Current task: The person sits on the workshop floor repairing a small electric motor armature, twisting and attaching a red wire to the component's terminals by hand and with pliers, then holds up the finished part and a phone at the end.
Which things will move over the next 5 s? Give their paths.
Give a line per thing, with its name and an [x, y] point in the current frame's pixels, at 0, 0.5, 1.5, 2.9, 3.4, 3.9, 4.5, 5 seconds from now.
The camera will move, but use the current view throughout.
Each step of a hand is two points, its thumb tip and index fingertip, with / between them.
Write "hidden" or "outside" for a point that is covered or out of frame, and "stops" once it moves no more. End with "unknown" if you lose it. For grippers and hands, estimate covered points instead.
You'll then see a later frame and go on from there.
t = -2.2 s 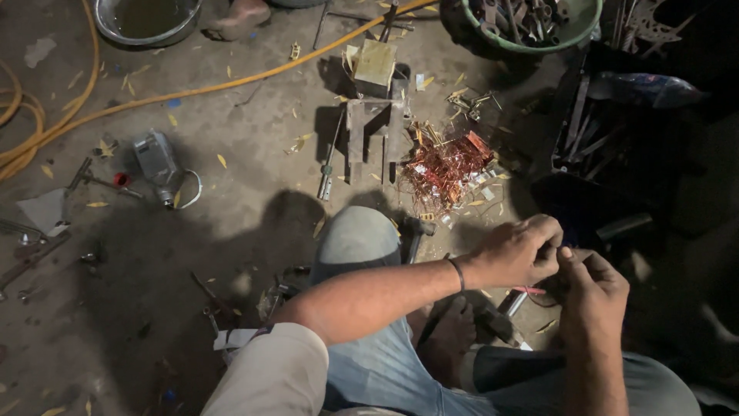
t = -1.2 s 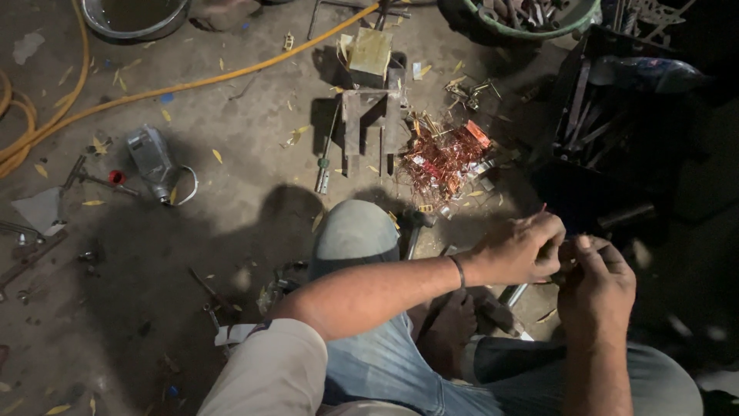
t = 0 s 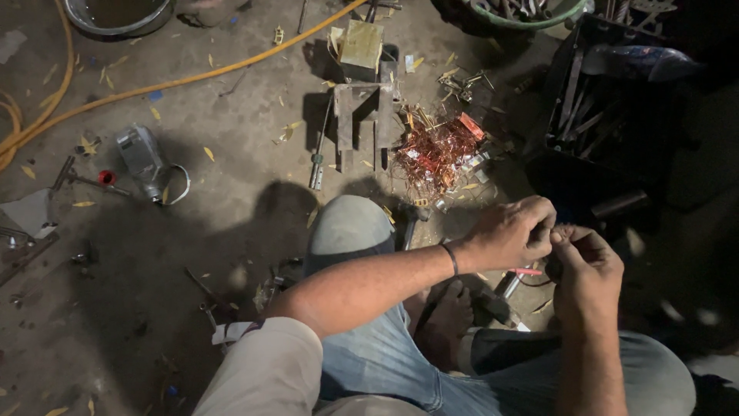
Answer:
small electrical component with red wire: [555, 236] [553, 237] [557, 228] [568, 217] [565, 219] stops
left hand: [548, 233]/[544, 222] [546, 231]/[542, 221] [546, 227]/[541, 216] [562, 216]/[564, 206] [557, 222]/[554, 208] [554, 219]/[551, 207] stops
right hand: [557, 234]/[557, 235] [557, 236]/[555, 236] [558, 232]/[555, 235] [570, 225]/[565, 227] [565, 225]/[565, 228] [564, 223]/[561, 227] stops

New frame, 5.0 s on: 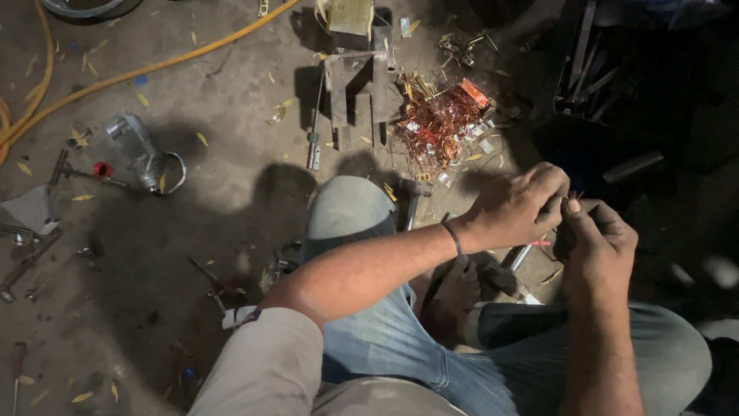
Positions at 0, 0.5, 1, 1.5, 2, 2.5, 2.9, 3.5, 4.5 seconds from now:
small electrical component with red wire: [570, 200] [567, 204] [570, 207] [572, 201] [569, 203] [562, 203] [565, 203] [553, 227] [496, 265]
left hand: [558, 202]/[555, 190] [559, 200]/[556, 189] [562, 201]/[562, 188] [562, 201]/[562, 188] [563, 211]/[566, 182] [559, 205]/[563, 186] [559, 201]/[559, 191] [547, 228]/[549, 217] [490, 264]/[486, 252]
right hand: [572, 201]/[564, 210] [569, 207]/[567, 211] [575, 205]/[569, 212] [574, 204]/[571, 207] [574, 206]/[570, 203] [566, 206]/[566, 206] [566, 205]/[568, 211] [556, 226]/[556, 232] [502, 261]/[501, 264]

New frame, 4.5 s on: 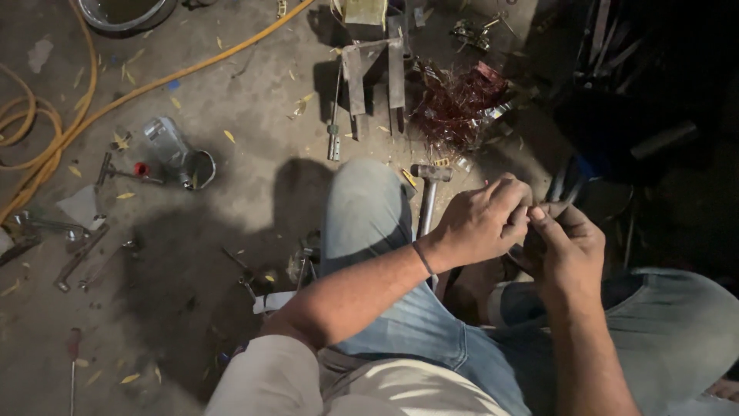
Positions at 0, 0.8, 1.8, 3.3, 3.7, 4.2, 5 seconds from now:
small electrical component with red wire: [531, 215] [534, 204] [524, 216] [548, 210] [551, 221] [551, 207] [544, 219]
left hand: [526, 214]/[522, 201] [526, 203]/[523, 192] [522, 203]/[521, 190] [526, 210]/[528, 204] [530, 214]/[530, 209] [529, 214]/[531, 202] [537, 216]/[538, 209]
right hand: [537, 213]/[536, 216] [537, 204]/[537, 205] [535, 204]/[520, 211] [562, 220]/[552, 212] [558, 232]/[558, 213] [547, 221]/[553, 208] [549, 225]/[554, 225]

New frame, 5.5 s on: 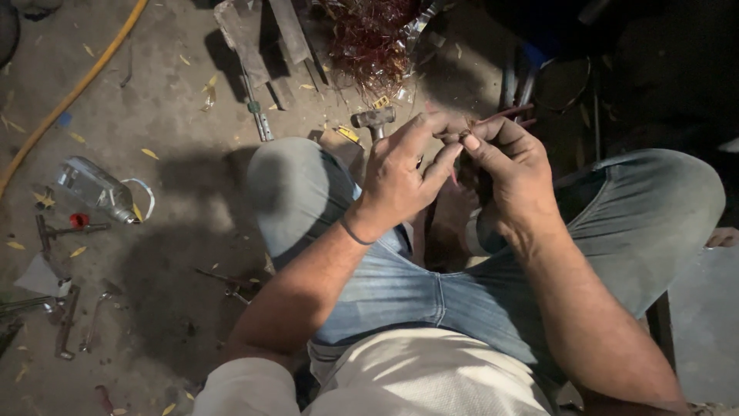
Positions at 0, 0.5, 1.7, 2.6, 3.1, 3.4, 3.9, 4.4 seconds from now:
small electrical component with red wire: [461, 142] [463, 130] [471, 134] [481, 132] [478, 132] [483, 130] [495, 129] [552, 112]
left hand: [459, 144]/[453, 120] [457, 141]/[451, 129] [467, 138]/[459, 126] [473, 135]/[470, 125] [472, 133]/[465, 127] [476, 133]/[469, 125] [476, 133]/[466, 124] [476, 137]/[477, 127]
right hand: [471, 137]/[473, 135] [473, 143]/[470, 129] [478, 143]/[477, 131] [488, 139]/[487, 127] [484, 142]/[486, 129] [491, 139]/[492, 126] [506, 131]/[509, 123] [542, 119]/[541, 107]

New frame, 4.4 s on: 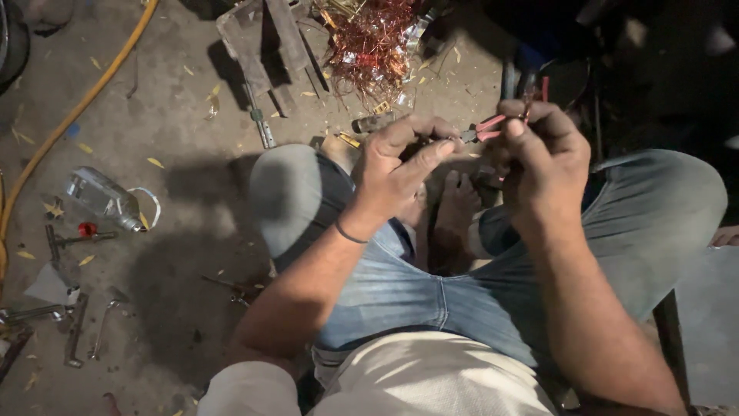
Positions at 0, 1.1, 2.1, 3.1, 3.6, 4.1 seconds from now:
small electrical component with red wire: [522, 119] [486, 119] [483, 121] hidden hidden hidden
left hand: [449, 145]/[451, 135] [414, 107]/[439, 102] [468, 115]/[472, 106] [504, 26]/[504, 20] unknown
right hand: [513, 126]/[512, 114] [478, 135]/[485, 129] [485, 120]/[488, 120] [412, 86]/[415, 76] unknown

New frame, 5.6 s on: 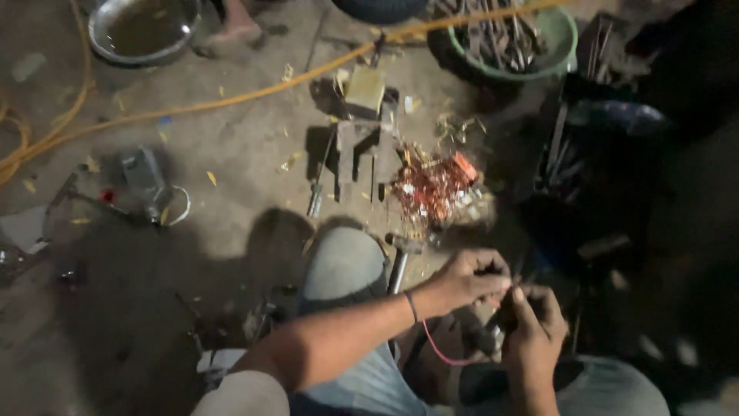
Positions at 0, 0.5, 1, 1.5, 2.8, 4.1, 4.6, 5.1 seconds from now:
small electrical component with red wire: [503, 303] [497, 295] [502, 298] [500, 302] [500, 293] [493, 300] [486, 298] [486, 299]
left hand: [507, 283]/[506, 284] [492, 288]/[493, 292] [495, 291]/[492, 290] [494, 295]/[495, 293] [493, 288]/[493, 287] [489, 296]/[490, 295] [486, 297]/[484, 294] [481, 292]/[484, 291]
right hand: [518, 290]/[515, 294] [498, 303]/[505, 303] [508, 299]/[508, 303] [508, 302]/[509, 305] [501, 298]/[501, 300] [501, 300]/[501, 303] [490, 301]/[492, 305] [488, 302]/[489, 303]

